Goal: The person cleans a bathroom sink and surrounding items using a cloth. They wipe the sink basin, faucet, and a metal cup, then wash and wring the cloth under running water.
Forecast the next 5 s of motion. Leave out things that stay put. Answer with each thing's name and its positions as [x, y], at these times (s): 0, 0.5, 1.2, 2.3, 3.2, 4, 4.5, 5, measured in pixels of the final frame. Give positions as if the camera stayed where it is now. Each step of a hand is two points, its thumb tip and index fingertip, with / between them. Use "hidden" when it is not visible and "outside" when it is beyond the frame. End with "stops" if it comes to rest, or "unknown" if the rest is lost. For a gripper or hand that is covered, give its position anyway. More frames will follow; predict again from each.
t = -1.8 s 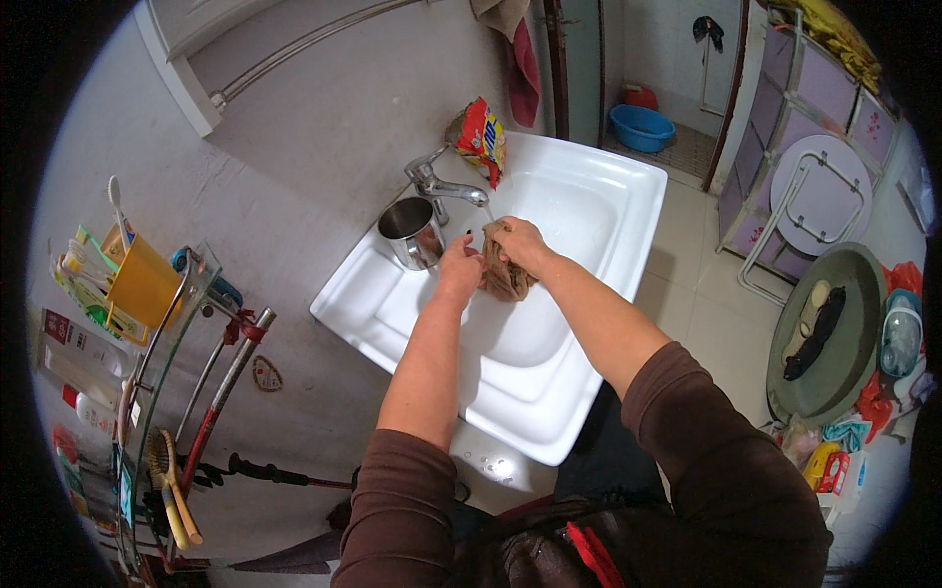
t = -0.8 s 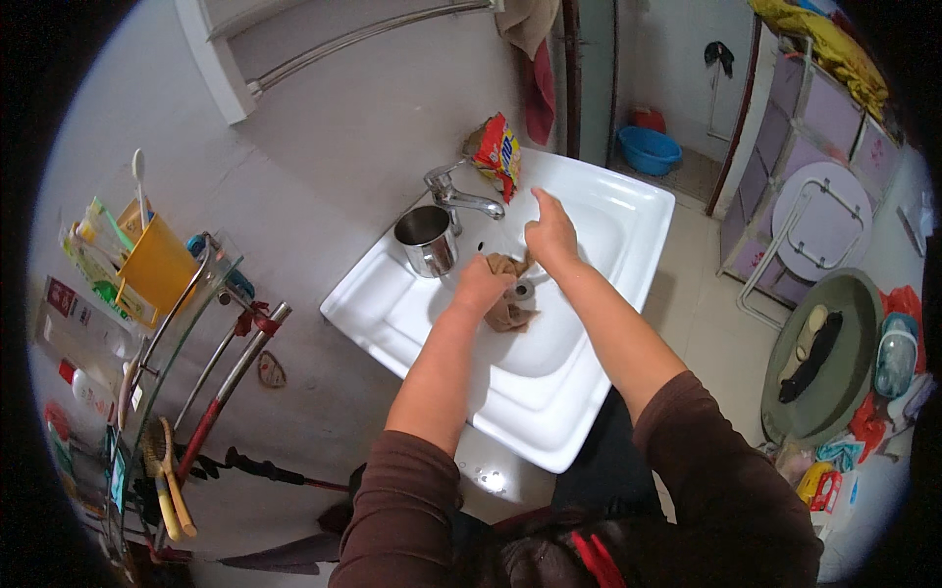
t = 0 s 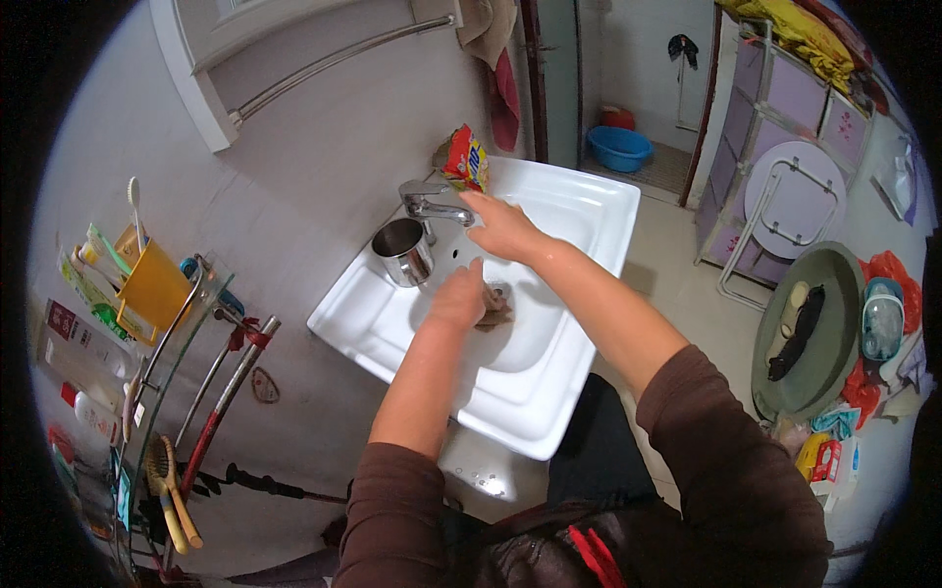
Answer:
brown cloth: [495, 306] [489, 295] [477, 281] [490, 291] [474, 306] [506, 278] [499, 292] [478, 309]
left hand: [471, 297]/[474, 268] [479, 250]/[467, 184] [436, 245]/[435, 238] [448, 322]/[448, 270] [468, 331]/[458, 312] [458, 329]/[502, 290] [448, 320]/[478, 278] [456, 326]/[447, 309]
right hand: [469, 228]/[463, 199] [484, 272]/[468, 253] [476, 293]/[472, 294] [488, 273]/[491, 295] [489, 307]/[489, 293] [501, 291]/[507, 287] [496, 287]/[498, 306] [486, 333]/[489, 315]

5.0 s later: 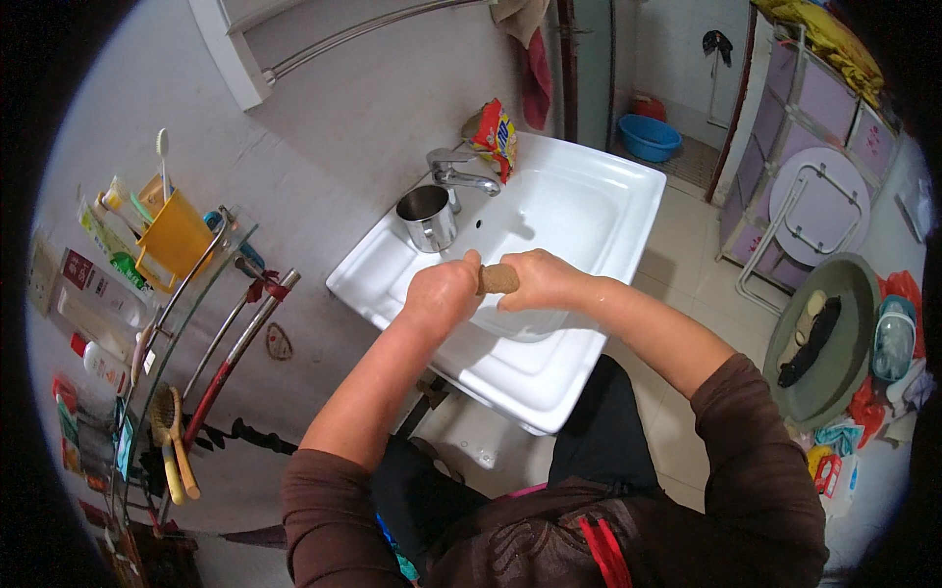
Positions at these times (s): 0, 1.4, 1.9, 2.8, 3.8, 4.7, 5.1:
brown cloth: [497, 278] [522, 294] [495, 281] [491, 277] [457, 298] stops
left hand: [474, 294]/[467, 276] [486, 280]/[498, 246] [469, 277]/[465, 266] [496, 300]/[491, 288] [443, 289]/[431, 282] [446, 298]/[434, 291] [448, 298]/[435, 292]
right hand: [503, 302]/[508, 285] [500, 275]/[489, 305] [498, 316]/[496, 298] [507, 269]/[502, 254] [600, 231]/[613, 218] [600, 235]/[601, 231] [616, 231]/[616, 248]

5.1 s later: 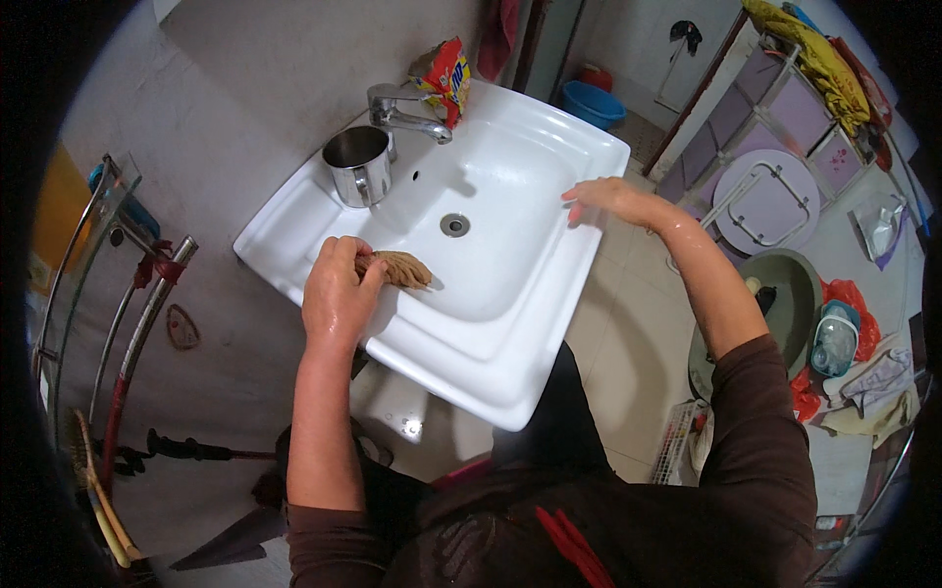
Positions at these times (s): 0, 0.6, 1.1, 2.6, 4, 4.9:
brown cloth: [396, 269] [397, 269] [396, 268] [392, 269] [334, 277] [350, 289]
wooden chair with pink cushion: hidden hidden hidden hidden outside [620, 580]
left hand: [380, 265]/[364, 257] [377, 266]/[363, 255] [376, 264]/[360, 256] [370, 265]/[354, 257] [303, 259]/[292, 255] [330, 281]/[302, 281]
right hand: [576, 199]/[571, 216] [543, 226]/[548, 241] [610, 213]/[550, 236] [604, 431]/[613, 433] outside outside

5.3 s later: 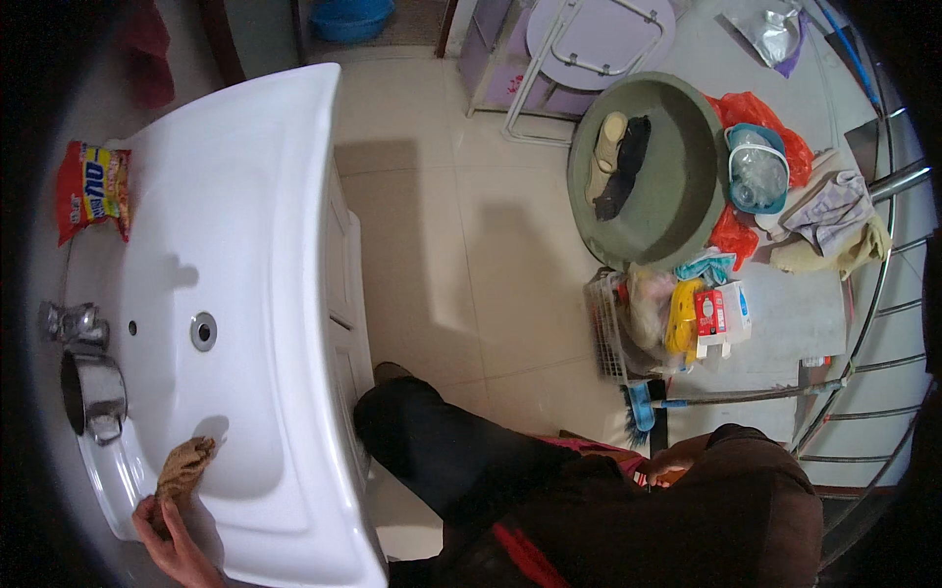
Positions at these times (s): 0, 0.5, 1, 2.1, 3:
brown cloth: [181, 473] [176, 450] [174, 450] [173, 448] [174, 471]
wooden chair with pink cushion: [648, 470] [644, 473] [647, 468] [654, 478] [666, 479]
left hand: [156, 500]/[150, 496] [149, 474]/[145, 471] [155, 475]/[145, 473] [156, 474]/[146, 473] [158, 499]/[148, 502]
right hand: [648, 496]/[641, 490] [639, 484]/[631, 477] [623, 464]/[627, 458] [633, 457]/[627, 458] [643, 460]/[630, 461]

